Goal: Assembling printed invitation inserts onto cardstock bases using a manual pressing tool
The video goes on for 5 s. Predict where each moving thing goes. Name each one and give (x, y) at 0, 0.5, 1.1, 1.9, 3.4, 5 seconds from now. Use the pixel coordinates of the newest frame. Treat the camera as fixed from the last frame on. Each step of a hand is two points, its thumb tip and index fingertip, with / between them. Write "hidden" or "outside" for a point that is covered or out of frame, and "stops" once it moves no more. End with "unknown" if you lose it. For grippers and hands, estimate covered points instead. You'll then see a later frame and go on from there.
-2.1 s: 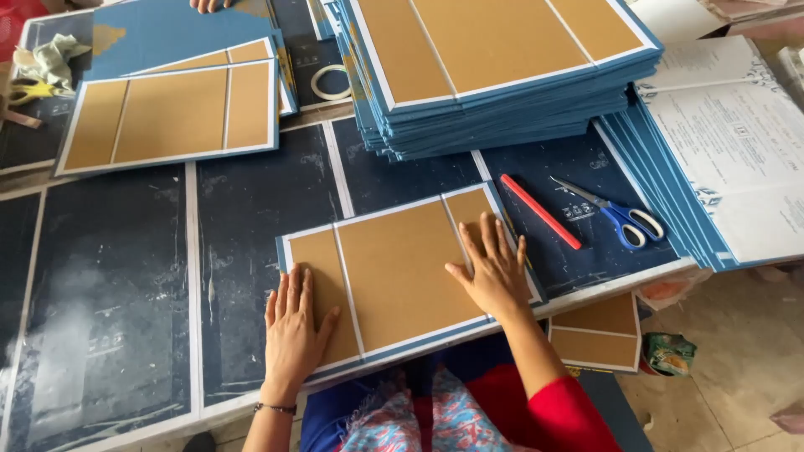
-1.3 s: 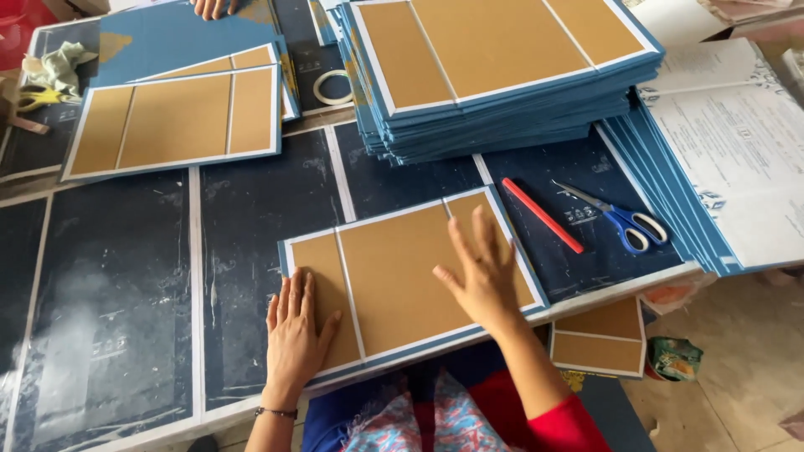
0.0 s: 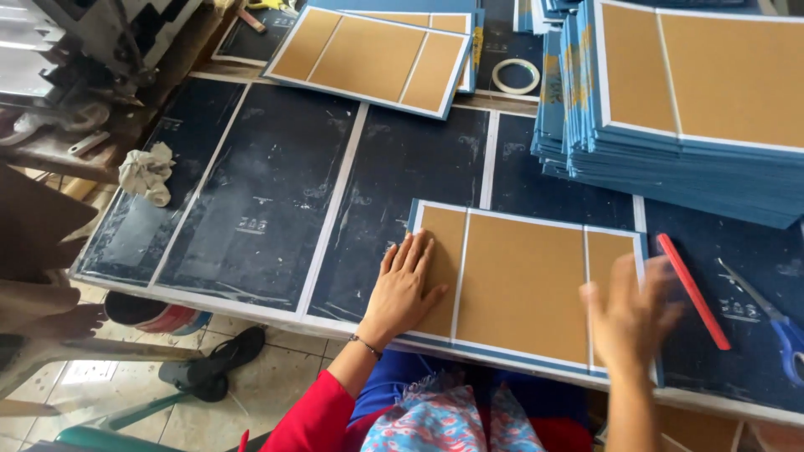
red pressing stick: (693, 291) (693, 291) (693, 291) (693, 291) (687, 344) hidden
white printed invitation sheet: hidden hidden hidden hidden (402, 145) (563, 258)
left hand: (446, 284)/(432, 240) (446, 284)/(432, 240) (448, 290)/(435, 241) (450, 289)/(436, 241) (375, 127)/(365, 111) (411, 252)/(410, 249)
right hand: (589, 291)/(624, 259) (578, 296)/(620, 267) (587, 296)/(648, 270) (601, 293)/(622, 282) (709, 309)/(710, 305) unknown

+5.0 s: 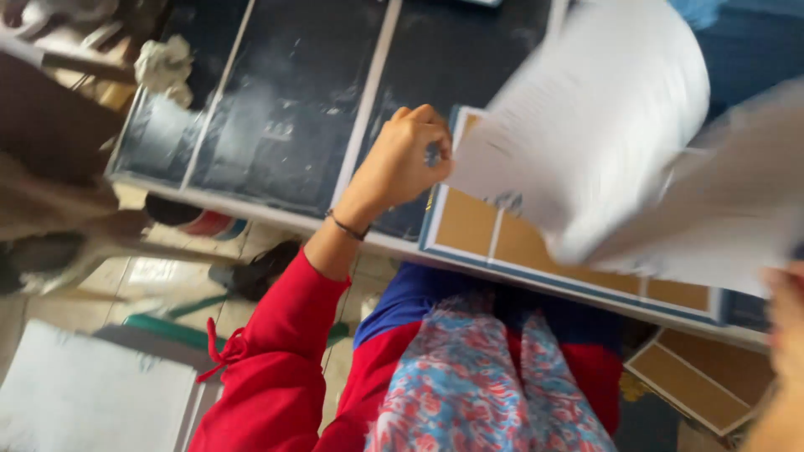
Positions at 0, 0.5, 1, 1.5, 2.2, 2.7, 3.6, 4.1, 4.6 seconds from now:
red pressing stick: hidden hidden hidden hidden (768, 314) (769, 307) (773, 297) (775, 291) outside
white printed invitation sheet: (628, 176) (573, 193) (568, 197) (595, 209) (578, 203) stops
left hand: (445, 164)/(445, 161) (426, 232)/(420, 230) (428, 232)/(420, 231) (425, 230)/(418, 230) (421, 234)/(415, 231) (425, 230)/(416, 228) (433, 234)/(421, 228) (422, 231)/(405, 221) (423, 230)/(405, 216)

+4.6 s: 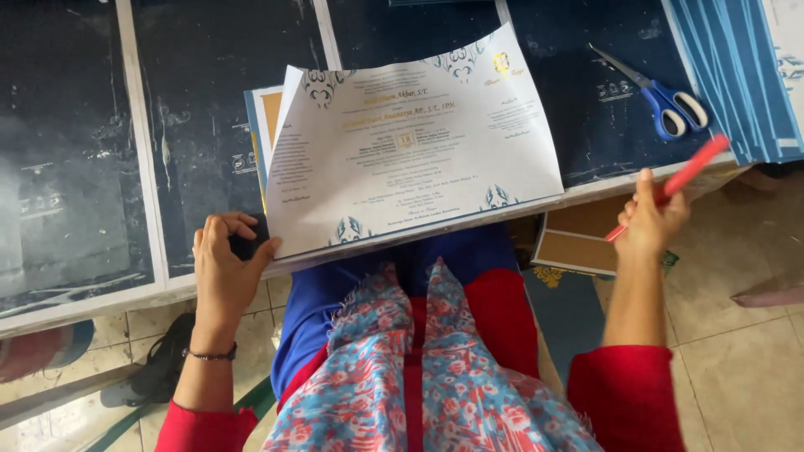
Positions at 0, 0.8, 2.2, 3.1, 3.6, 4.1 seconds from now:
red pressing stick: (668, 187) (658, 150) (572, 131) (571, 127) (580, 125) (588, 123)
left hand: (276, 242)/(246, 238) (276, 198)/(246, 186) (266, 190)/(259, 194) (266, 191)/(260, 196) (276, 197)/(267, 197) (271, 198)/(263, 199)
right hand: (644, 169)/(647, 189) (619, 151)/(622, 141) (551, 142)/(556, 139) (550, 149)/(558, 150) unknown

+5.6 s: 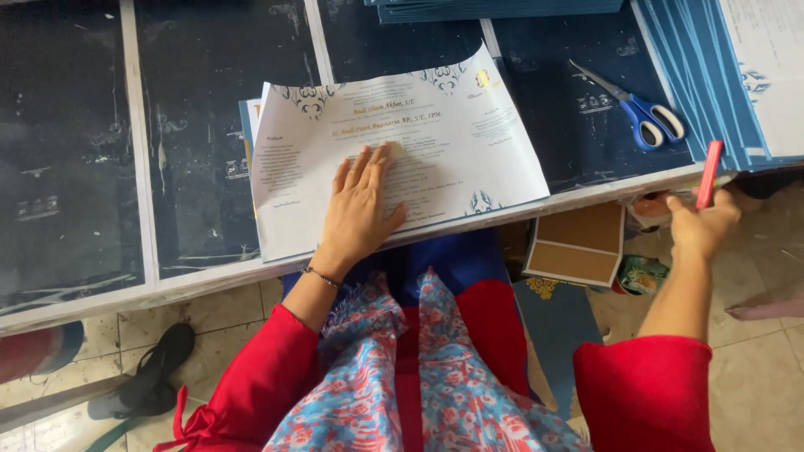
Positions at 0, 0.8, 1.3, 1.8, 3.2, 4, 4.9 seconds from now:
red pressing stick: (705, 198) (548, 271) (500, 222) (492, 200) (568, 174) (566, 160) (616, 192)
left hand: (404, 205)/(389, 154) (483, 162)/(474, 109) (425, 174)/(409, 115) (428, 174)/(408, 115) (429, 203)/(411, 141) (429, 206)/(410, 145) (424, 208)/(408, 143)
right hand: (669, 197)/(691, 192) (541, 234)/(548, 211) (483, 186)/(482, 167) (481, 176)/(481, 161) (541, 167)/(553, 169) (546, 165)/(551, 163) (604, 157)/(620, 148)

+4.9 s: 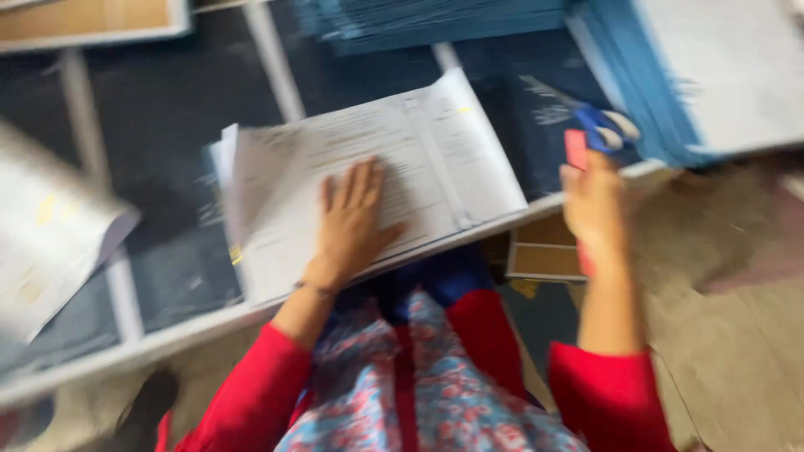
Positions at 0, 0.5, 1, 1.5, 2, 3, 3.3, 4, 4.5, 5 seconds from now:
red pressing stick: (580, 198) (474, 241) (454, 195) (448, 171) (480, 270) (469, 242) (447, 120) (466, 251) (394, 302) (313, 171)
white printed invitation sheet: (371, 188) (371, 188) (376, 185) (378, 188) (372, 191) (371, 184) (368, 184) (366, 183) (351, 189) (347, 188)
left hand: (403, 232)/(380, 170) (409, 171)/(385, 117) (409, 169)/(384, 118) (409, 169)/(384, 117) (407, 171)/(382, 120) (366, 249)/(339, 186) (285, 246)/(231, 200) (258, 234)/(249, 240) (236, 237)/(230, 243) (238, 236)/(234, 243)
right hand: (566, 167)/(579, 157) (463, 233)/(463, 209) (435, 163)/(431, 145) (428, 142)/(423, 124) (465, 240)/(459, 216) (464, 227)/(457, 208) (440, 113)/(434, 94) (454, 220)/(452, 196) (381, 265)/(373, 243) (290, 137)/(287, 129)

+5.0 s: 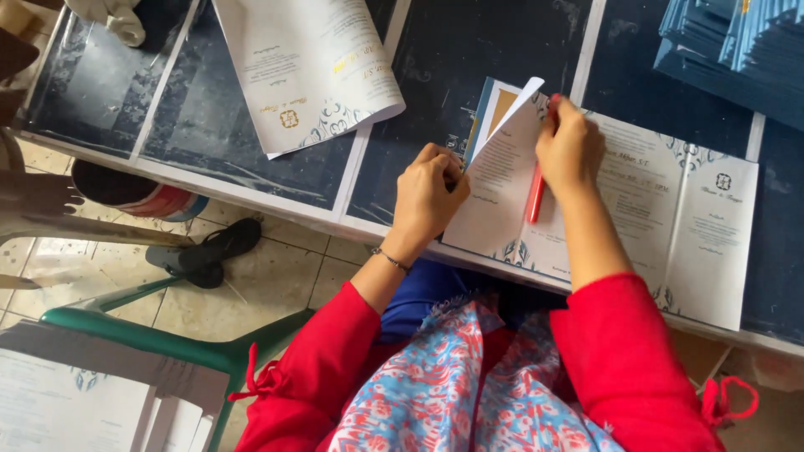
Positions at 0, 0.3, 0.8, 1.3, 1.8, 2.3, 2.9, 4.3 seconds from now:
red pressing stick: (543, 159) (522, 278) (529, 246) (508, 333) (507, 294) (696, 202) (697, 346) (748, 195)
left hand: (464, 181)/(455, 185) (465, 182)/(458, 186) (462, 183)/(454, 186) (463, 183)/(454, 185) (459, 180)/(451, 186) (462, 178)/(459, 184) (463, 187)/(458, 186) (453, 199)/(453, 184)
right hand: (550, 117)/(550, 108) (526, 237)/(531, 215) (534, 200)/(537, 188) (510, 293)/(518, 266) (509, 252)/(520, 221) (717, 173)/(709, 161) (708, 322)/(726, 291) (709, 167)/(708, 151)

